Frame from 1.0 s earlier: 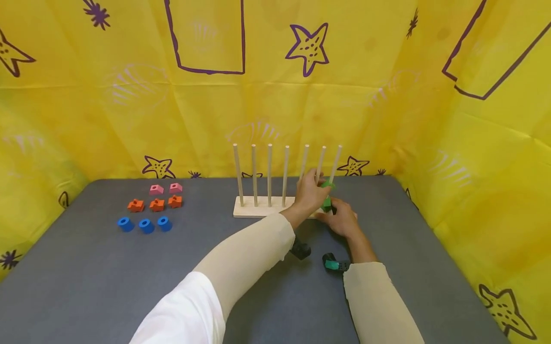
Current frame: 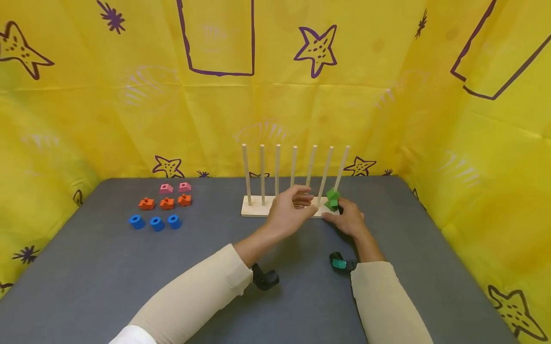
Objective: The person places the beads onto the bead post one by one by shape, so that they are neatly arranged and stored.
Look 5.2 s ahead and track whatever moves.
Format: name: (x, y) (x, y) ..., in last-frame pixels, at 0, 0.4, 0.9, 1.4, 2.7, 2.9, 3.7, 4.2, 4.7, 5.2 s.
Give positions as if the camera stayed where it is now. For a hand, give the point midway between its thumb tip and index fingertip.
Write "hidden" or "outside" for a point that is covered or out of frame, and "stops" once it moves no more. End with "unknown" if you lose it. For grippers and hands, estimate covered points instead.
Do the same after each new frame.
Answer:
blue cylindrical bead: (136, 222) (136, 222) (136, 222) (136, 222) (136, 222) (134, 221) (130, 210) (149, 193) (174, 178) (203, 163)
left hand: (312, 198) (283, 196) (226, 195) (163, 196) (124, 211) (127, 215) (130, 208) (150, 189) (176, 176) (205, 161)

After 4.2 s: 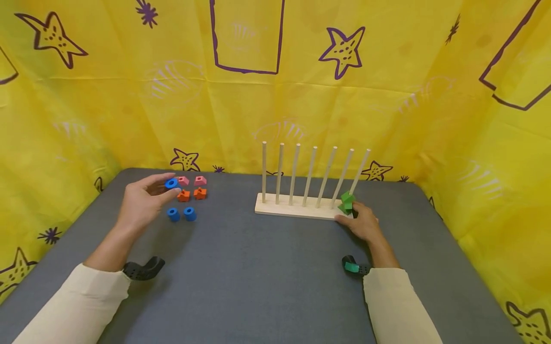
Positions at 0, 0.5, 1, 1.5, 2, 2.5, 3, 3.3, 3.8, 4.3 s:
blue cylindrical bead: (172, 184) (199, 171) (229, 157) (260, 146) (298, 139) (327, 134) (336, 137) (337, 140) (335, 149) (333, 157)
left hand: (172, 181) (200, 170) (229, 156) (261, 146) (300, 137) (329, 132) (338, 135) (339, 138) (336, 149) (330, 155)

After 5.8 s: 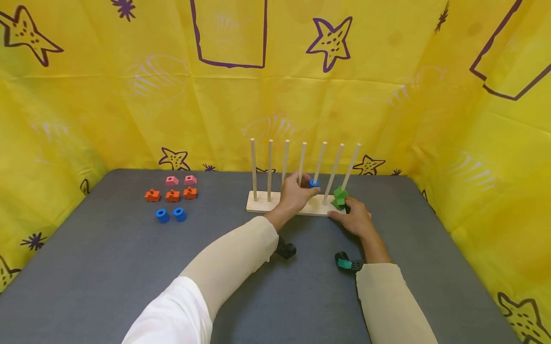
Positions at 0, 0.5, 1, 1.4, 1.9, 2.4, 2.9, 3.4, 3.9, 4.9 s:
blue cylindrical bead: (314, 184) (311, 194) (312, 199) stops
left hand: (312, 185) (309, 194) (307, 196) (300, 199) (294, 205) (272, 204) (223, 196) (176, 195) (148, 199) (156, 213)

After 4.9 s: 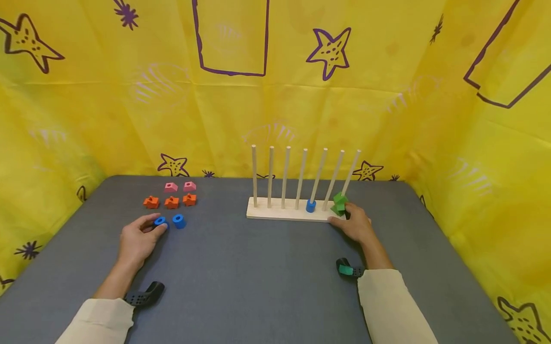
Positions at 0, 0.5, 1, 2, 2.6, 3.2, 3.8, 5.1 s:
blue cylindrical bead: (160, 222) (152, 215) (165, 191) (245, 151) (290, 134) (316, 134) (324, 141) (321, 162)
left hand: (156, 220) (149, 213) (165, 189) (246, 149) (291, 131) (318, 131) (326, 139) (319, 155)

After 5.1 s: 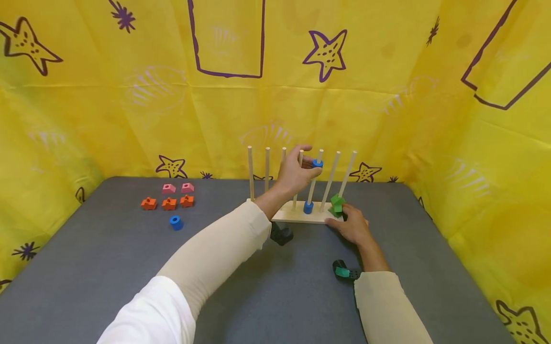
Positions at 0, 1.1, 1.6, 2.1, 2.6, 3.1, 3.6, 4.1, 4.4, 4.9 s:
blue cylindrical bead: (318, 163) (313, 185) (311, 196) (309, 200) stops
left hand: (315, 157) (310, 186) (307, 193) (303, 196) (288, 203) (270, 203) (229, 200) (197, 199) (184, 201) (166, 208)

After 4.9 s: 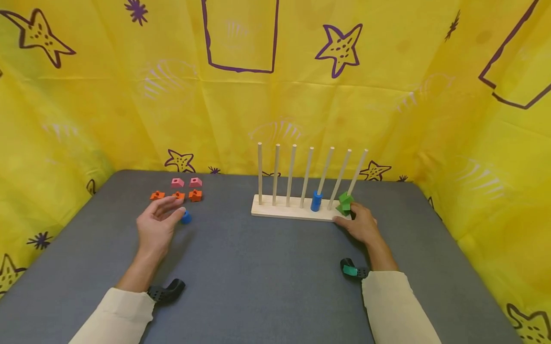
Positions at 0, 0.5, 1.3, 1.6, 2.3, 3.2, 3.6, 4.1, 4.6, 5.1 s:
blue cylindrical bead: (186, 218) (184, 215) (195, 205) (212, 194) (253, 167) (302, 137) (325, 131) (331, 135) (332, 146) (328, 159)
left hand: (176, 202) (178, 211) (193, 206) (211, 194) (253, 167) (304, 136) (327, 131) (333, 134) (333, 142) (326, 152)

